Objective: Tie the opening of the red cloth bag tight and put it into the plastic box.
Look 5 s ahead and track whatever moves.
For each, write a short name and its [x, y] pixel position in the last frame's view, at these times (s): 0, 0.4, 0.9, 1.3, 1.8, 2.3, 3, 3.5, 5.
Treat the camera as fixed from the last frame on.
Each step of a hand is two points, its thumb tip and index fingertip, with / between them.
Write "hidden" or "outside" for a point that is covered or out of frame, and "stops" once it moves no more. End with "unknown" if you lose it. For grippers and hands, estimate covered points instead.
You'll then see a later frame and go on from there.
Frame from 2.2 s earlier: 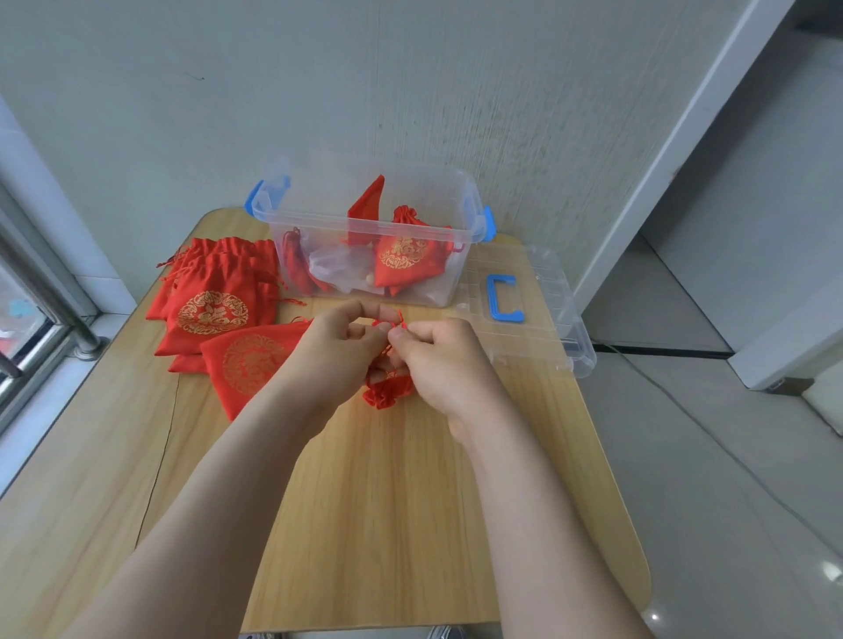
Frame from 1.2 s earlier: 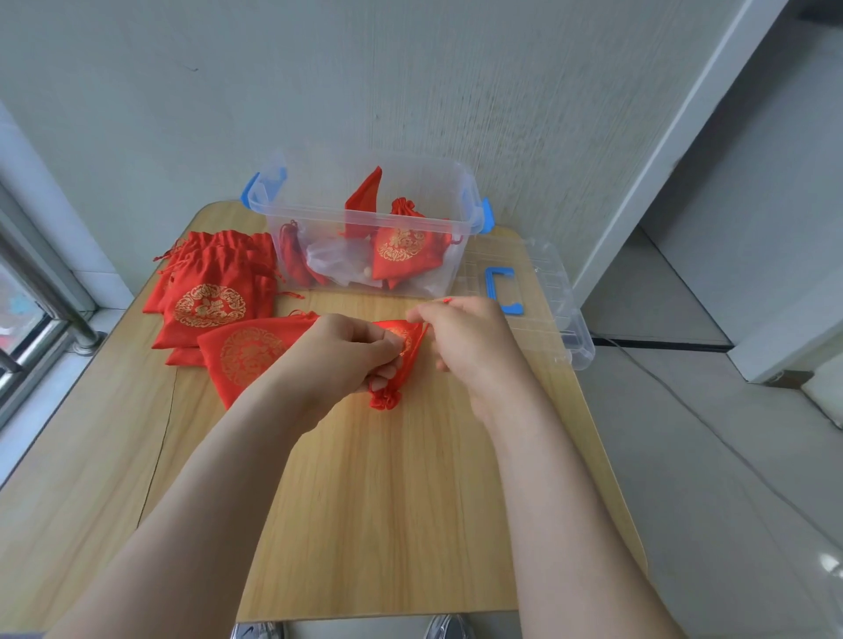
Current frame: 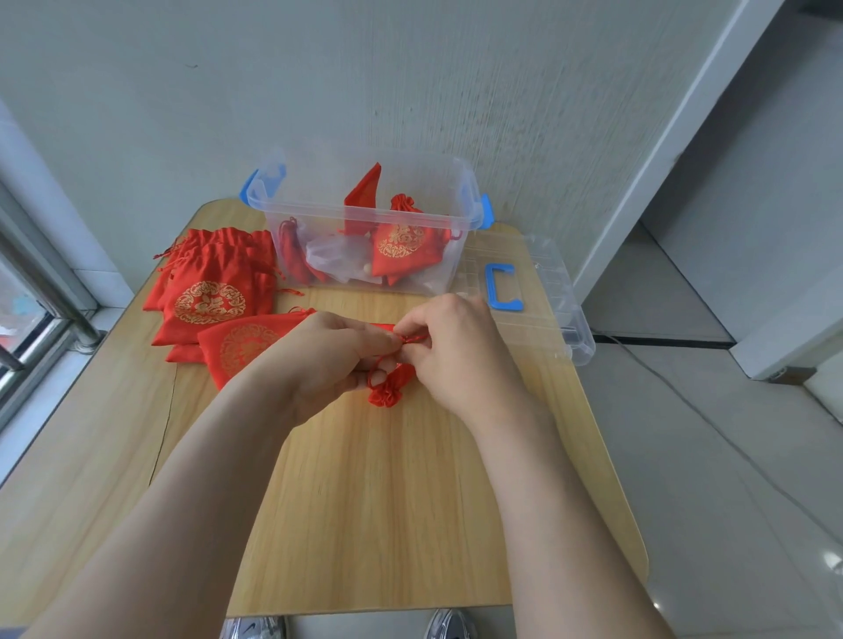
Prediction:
red drawstring bag with gold emblem: [399, 365] [384, 342] [408, 342] [412, 339] [417, 334] [411, 331] [395, 336] stops
left hand: [394, 347]/[397, 359] [382, 357]/[370, 335] [407, 341]/[403, 357] [358, 333]/[359, 360] [327, 339]/[316, 353] [390, 363]/[388, 356] [386, 348]/[385, 364] [391, 361]/[383, 379] [388, 330]/[389, 349]
right hand: [403, 349]/[389, 339] [409, 335]/[399, 348] [417, 320]/[406, 340] [428, 344]/[436, 351] [467, 384]/[462, 360] [423, 369]/[427, 367] [412, 336]/[411, 340] [420, 368]/[395, 368] [405, 346]/[401, 359]

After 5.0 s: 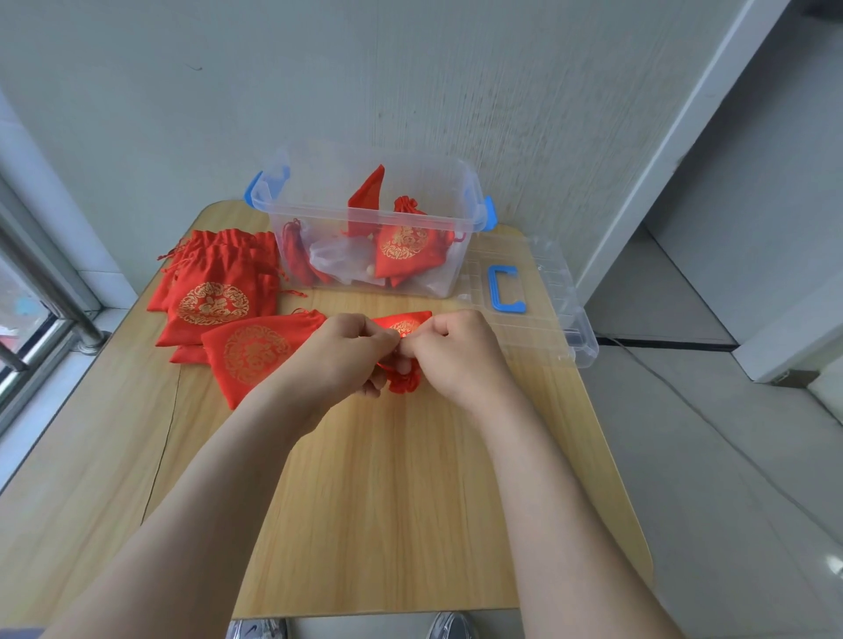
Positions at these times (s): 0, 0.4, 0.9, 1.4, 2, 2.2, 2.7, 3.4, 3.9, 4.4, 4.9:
red drawstring bag with gold emblem: [404, 340] [406, 345] [400, 348] [399, 336] [389, 326] [391, 332] [400, 337] [435, 324] [406, 338] [409, 335] [402, 345]
left hand: [392, 332]/[393, 351] [413, 358]/[411, 368] [404, 383]/[405, 387] [394, 355]/[392, 369] [391, 348]/[397, 363] [394, 352]/[399, 368] [393, 346]/[387, 327] [405, 346]/[412, 332] [383, 326]/[376, 358] [406, 340]/[402, 342] [380, 326]/[393, 347]
right hand: [408, 348]/[405, 360] [420, 332]/[429, 348] [422, 328]/[400, 328] [436, 307]/[421, 299] [397, 360]/[386, 347] [405, 350]/[392, 351] [414, 339]/[400, 347] [416, 341]/[410, 337] [415, 338]/[409, 342] [422, 336]/[418, 341] [410, 345]/[407, 353]

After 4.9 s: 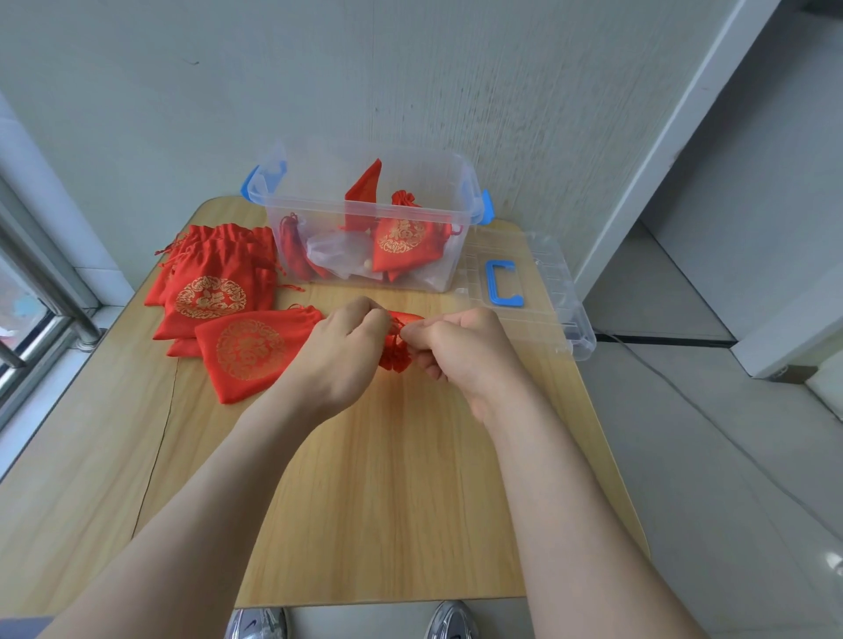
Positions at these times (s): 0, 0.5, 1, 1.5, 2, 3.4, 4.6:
red drawstring bag with gold emblem: [399, 337] [396, 330] [403, 330] [403, 323] [411, 350] [445, 343] [412, 347]
left hand: [376, 318]/[390, 339] [384, 308]/[373, 339] [358, 316]/[358, 350] [414, 380]/[392, 353] [397, 359]/[396, 359] [372, 349]/[364, 353] [386, 365]/[386, 361]
right hand: [407, 337]/[404, 345] [417, 333]/[413, 316] [435, 342]/[428, 324] [427, 341]/[404, 331] [426, 343]/[402, 339] [423, 351]/[408, 354] [408, 359]/[415, 362]

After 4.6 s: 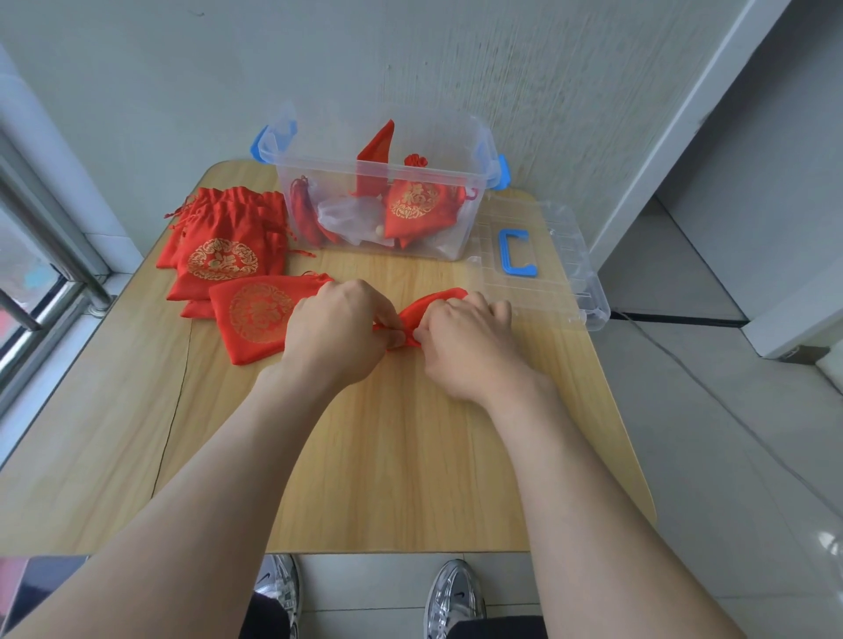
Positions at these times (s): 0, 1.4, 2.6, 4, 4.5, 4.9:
red drawstring bag with gold emblem: [424, 314] [416, 124] [444, 164] stops
red drawstring bag with gold emblem: [262, 311] [249, 314] [388, 285] [397, 281] [408, 292] [404, 278]
left hand: [399, 330]/[399, 327] [344, 300]/[346, 274] [387, 246]/[385, 231] [322, 234]/[336, 242] [353, 236]/[368, 243] [340, 251]/[342, 249]
right hand: [420, 324]/[428, 329] [434, 129]/[438, 92] [432, 247]/[429, 243] [502, 260]/[496, 247] [491, 238]/[475, 230] [468, 278]/[454, 269]

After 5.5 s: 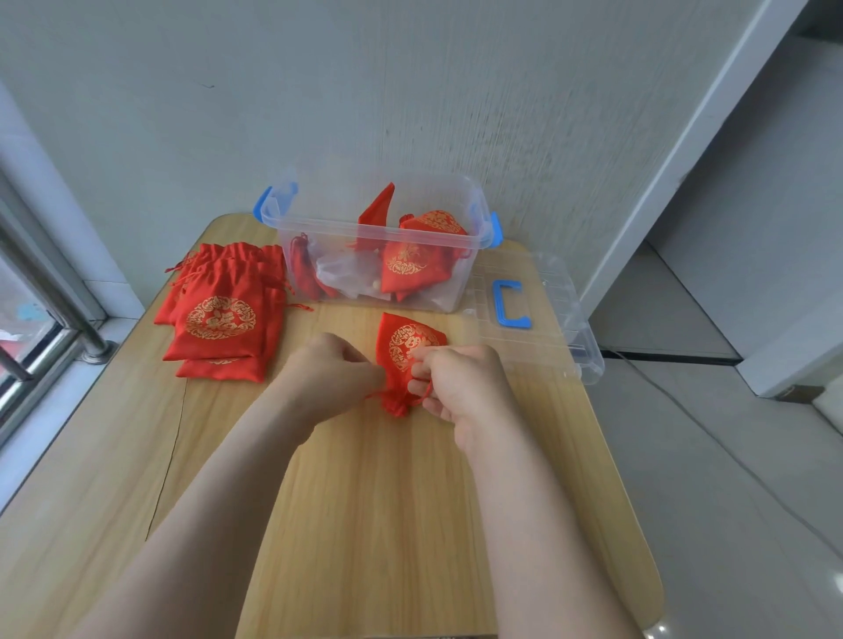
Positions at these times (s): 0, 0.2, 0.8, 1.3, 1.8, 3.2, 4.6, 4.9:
red drawstring bag with gold emblem: [407, 354] [400, 361] [402, 364] [398, 364] [397, 381] [393, 376] [400, 358] [397, 359]
left hand: [376, 374]/[370, 379] [381, 399]/[376, 407] [393, 339]/[379, 368] [376, 327]/[389, 346] [390, 348]/[409, 355] [400, 346]/[402, 371] [374, 376]/[397, 374] [407, 344]/[403, 383]
right hand: [429, 367]/[411, 358] [423, 374]/[406, 356] [413, 386]/[402, 373] [420, 364]/[410, 348] [403, 353]/[392, 349] [408, 348]/[396, 315] [417, 366]/[407, 381] [420, 360]/[406, 373]

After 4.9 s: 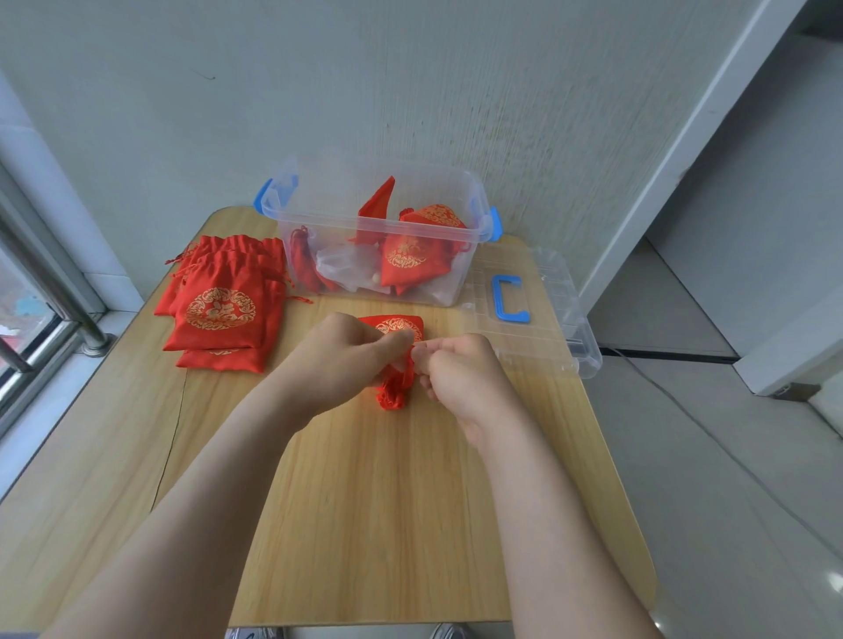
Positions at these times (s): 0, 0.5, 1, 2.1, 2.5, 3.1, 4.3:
left hand: [406, 335]/[402, 374] [336, 344]/[336, 376] [329, 345]/[334, 344] [390, 350]/[358, 380] [398, 352]/[361, 382] [394, 327]/[395, 353] [407, 357]/[402, 369]
right hand: [419, 352]/[405, 365] [438, 374]/[423, 376] [442, 386]/[441, 370] [409, 352]/[404, 367] [414, 363]/[392, 360] [406, 363]/[391, 365] [415, 354]/[420, 358]

